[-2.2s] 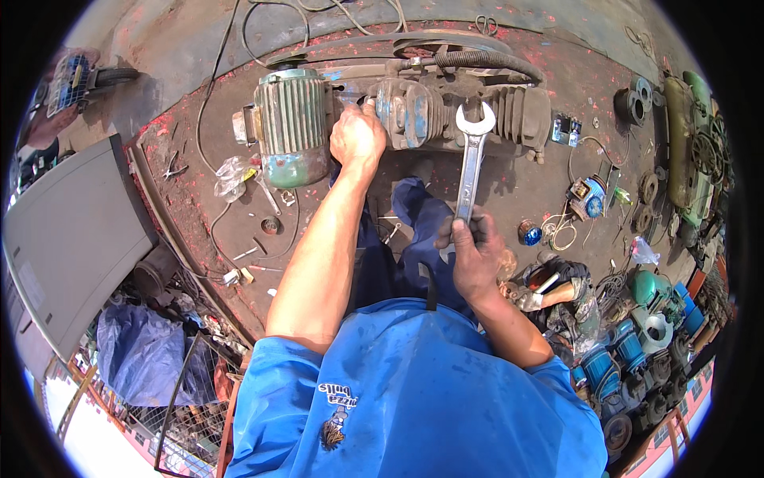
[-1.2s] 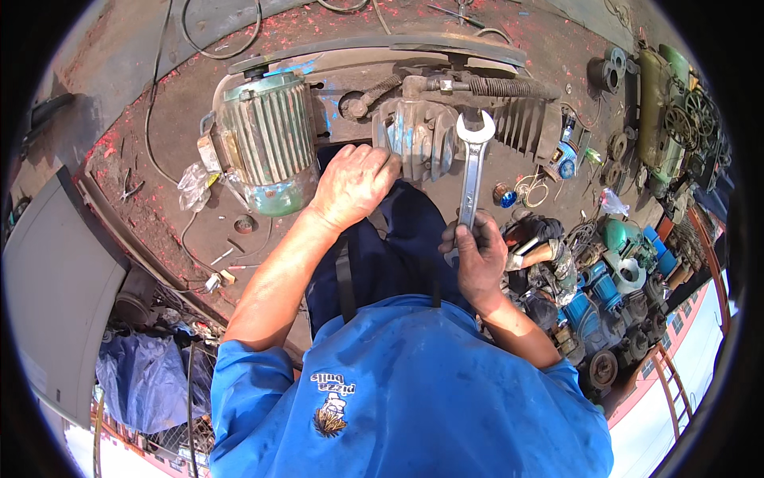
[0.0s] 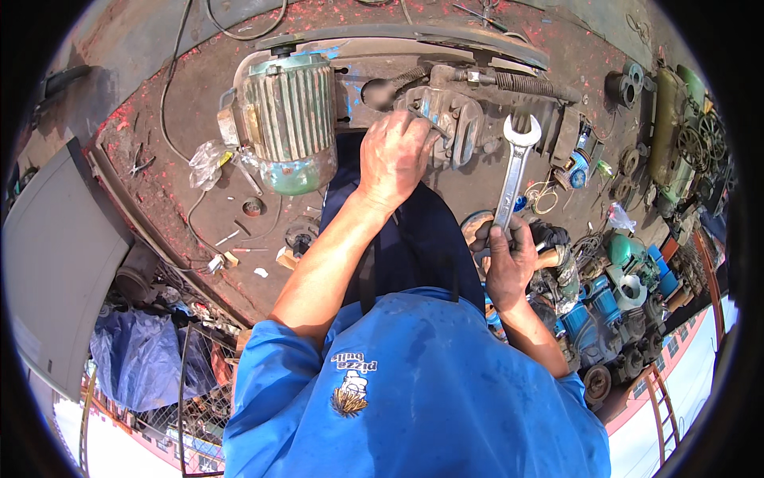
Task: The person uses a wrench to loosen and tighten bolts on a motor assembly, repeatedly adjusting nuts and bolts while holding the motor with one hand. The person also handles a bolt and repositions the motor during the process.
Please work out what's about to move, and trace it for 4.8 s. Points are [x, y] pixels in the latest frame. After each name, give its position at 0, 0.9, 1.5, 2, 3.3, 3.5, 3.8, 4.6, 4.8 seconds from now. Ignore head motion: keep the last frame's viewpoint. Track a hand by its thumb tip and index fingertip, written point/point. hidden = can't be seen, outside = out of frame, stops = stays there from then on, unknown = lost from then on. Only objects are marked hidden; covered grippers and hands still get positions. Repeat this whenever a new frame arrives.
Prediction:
large silver open-end wrench: [511, 188] [504, 177] [497, 164] [495, 165] [504, 174] [502, 173] [493, 175] [420, 171] [403, 192]
small L-shaped hex key: [431, 124] [404, 117] [417, 109] [430, 102] [396, 122] [396, 148] [403, 149] stops
left hand: [433, 134]/[423, 127] [398, 153]/[391, 116] [423, 159]/[414, 114] [400, 123]/[404, 81] [393, 133]/[391, 127] [396, 153]/[394, 148] [400, 158]/[397, 151] stops
right hand: [493, 227]/[493, 218] [488, 221]/[486, 211] [483, 208]/[484, 196] [480, 209]/[480, 197] [490, 215]/[489, 206] [489, 214]/[487, 205] [482, 218]/[483, 205] [440, 206]/[443, 195] [432, 219]/[442, 213]

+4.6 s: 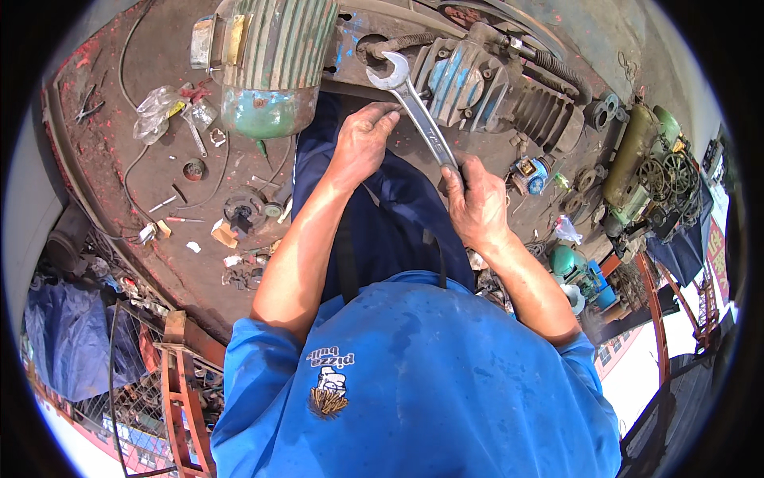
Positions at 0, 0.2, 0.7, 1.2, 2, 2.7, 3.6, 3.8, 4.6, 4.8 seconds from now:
large silver open-end wrench: [427, 129] [410, 146] [483, 156] [513, 164] [542, 204] [533, 198] [526, 183] [521, 183] stops
small L-shaped hex key: [399, 108] [404, 104] [410, 99] [434, 119] [425, 117] [418, 115] [419, 105] [406, 91] [405, 101] [421, 90]
left hand: [396, 115]/[396, 111] [395, 117]/[399, 109] [405, 107]/[390, 122] [459, 152]/[442, 142] [372, 66]/[364, 70] [415, 129]/[410, 109] [425, 124]/[415, 108] [403, 96]/[401, 75] [400, 119]/[395, 107] [412, 113]/[418, 81]
right hand: [444, 172]/[449, 161] [441, 184]/[452, 177] [485, 202]/[483, 198] [513, 210]/[507, 205] [533, 243]/[526, 235] [527, 236]/[520, 231] [520, 226]/[513, 222] [518, 226]/[510, 221] [516, 229]/[505, 228] [512, 227]/[503, 227]

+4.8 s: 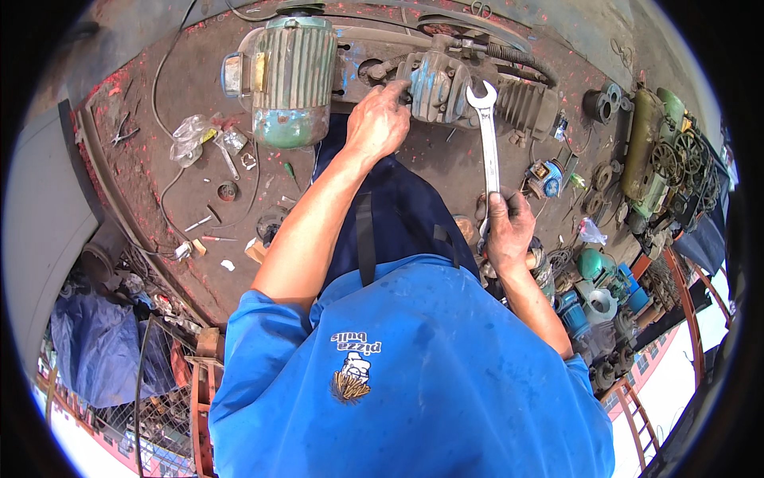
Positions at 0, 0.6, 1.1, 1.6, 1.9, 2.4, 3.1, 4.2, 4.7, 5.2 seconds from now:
large silver open-end wrench: [489, 157] [492, 157] [492, 153] [485, 153] [504, 162] [537, 194] [572, 275] [580, 429] [557, 308] [517, 177]
small L-shaped hex key: [403, 96] [419, 115] [390, 105] [396, 103] [396, 97] [390, 94] hidden [542, 425] [488, 296] [429, 156]
left hand: [398, 114]/[401, 90] [395, 126]/[400, 112] [388, 120]/[387, 101] [402, 102]/[390, 102] [400, 102]/[389, 101] [395, 100]/[384, 98] [368, 85]/[356, 80] [526, 415]/[551, 415] [471, 317]/[481, 297] [426, 178]/[423, 171]
right hand: [492, 193]/[487, 197] [495, 192]/[489, 193] [495, 190]/[489, 190] [489, 191]/[484, 189] [502, 200]/[499, 196] [519, 229]/[530, 222] [555, 264]/[552, 260] [534, 440]/[547, 432] [504, 303]/[497, 295] [489, 186]/[480, 183]

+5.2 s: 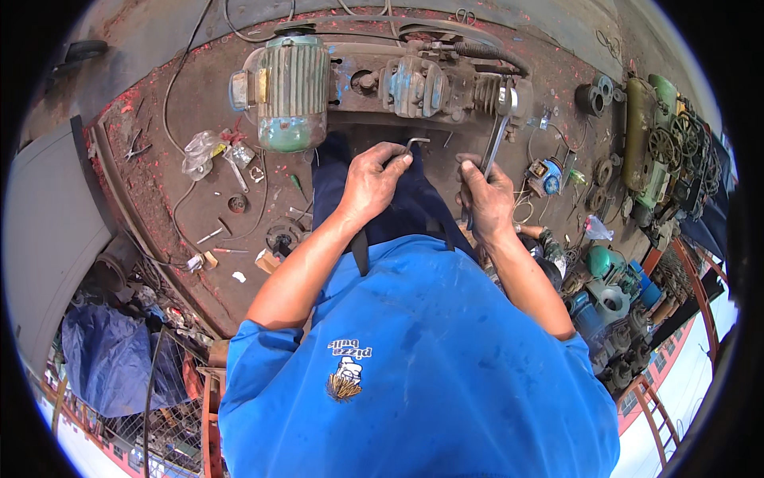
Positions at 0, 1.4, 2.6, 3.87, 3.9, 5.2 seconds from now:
large silver open-end wrench: [491, 153] [483, 167] hidden [457, 159] stops
small L-shaped hex key: [411, 143] [383, 100] [377, 104] [381, 99] [381, 99] [368, 99]
left hand: [409, 162]/[407, 158] [386, 104]/[385, 92] [379, 105]/[374, 98] [397, 95]/[386, 94] [398, 96]/[387, 93] [392, 95]/[380, 98]
right hand: [465, 164]/[458, 163] [464, 179]/[461, 180] unknown

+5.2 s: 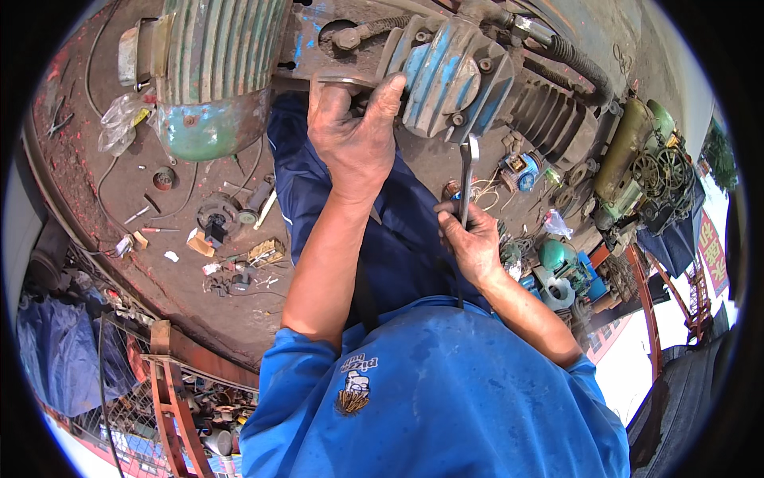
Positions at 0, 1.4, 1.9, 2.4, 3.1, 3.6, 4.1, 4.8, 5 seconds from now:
large silver open-end wrench: [466, 195] [505, 212] [461, 204] [441, 263] [480, 177] [526, 215] [599, 234] [609, 277] [621, 295]
small L-shaped hex key: [351, 81] [428, 133] [422, 142] [423, 139] [413, 141] [412, 116] hidden hidden hidden
left hand: [402, 83]/[376, 84] [429, 153]/[418, 147] [432, 155]/[420, 153] [415, 160]/[409, 157] [412, 160]/[406, 163] [429, 120]/[402, 147] [394, 96]/[409, 134] [423, 184]/[436, 154] [409, 183]/[419, 139]
right hand: [440, 215]/[435, 212] [479, 242]/[481, 216] [469, 257]/[465, 226] [472, 286]/[484, 241] [490, 234]/[502, 215] [520, 257]/[519, 239] [587, 265]/[581, 247] [584, 313]/[583, 293] [598, 330]/[597, 308]

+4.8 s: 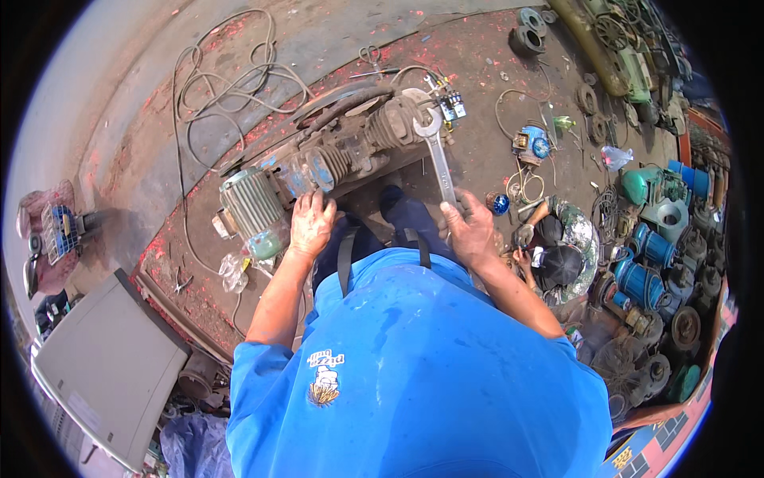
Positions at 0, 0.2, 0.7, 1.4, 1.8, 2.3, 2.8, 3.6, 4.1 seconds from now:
large silver open-end wrench: [441, 167] [423, 171] [430, 176] [426, 179] [435, 167] [417, 163] [442, 144] [310, 189] [274, 208]
left hand: [336, 220]/[329, 206] [336, 223]/[321, 206] [337, 193]/[319, 193] [303, 158]/[294, 160] [303, 170]/[298, 171] [312, 183]/[301, 180] [286, 182]/[281, 185] [305, 206]/[306, 193] [288, 236]/[291, 229]
right hand: [439, 204]/[440, 193] [430, 204]/[431, 193] [433, 214]/[435, 199] [431, 217]/[434, 200] [437, 203]/[437, 185] [433, 194]/[428, 183] [450, 179]/[450, 170] [315, 225]/[317, 212] [280, 230]/[282, 220]

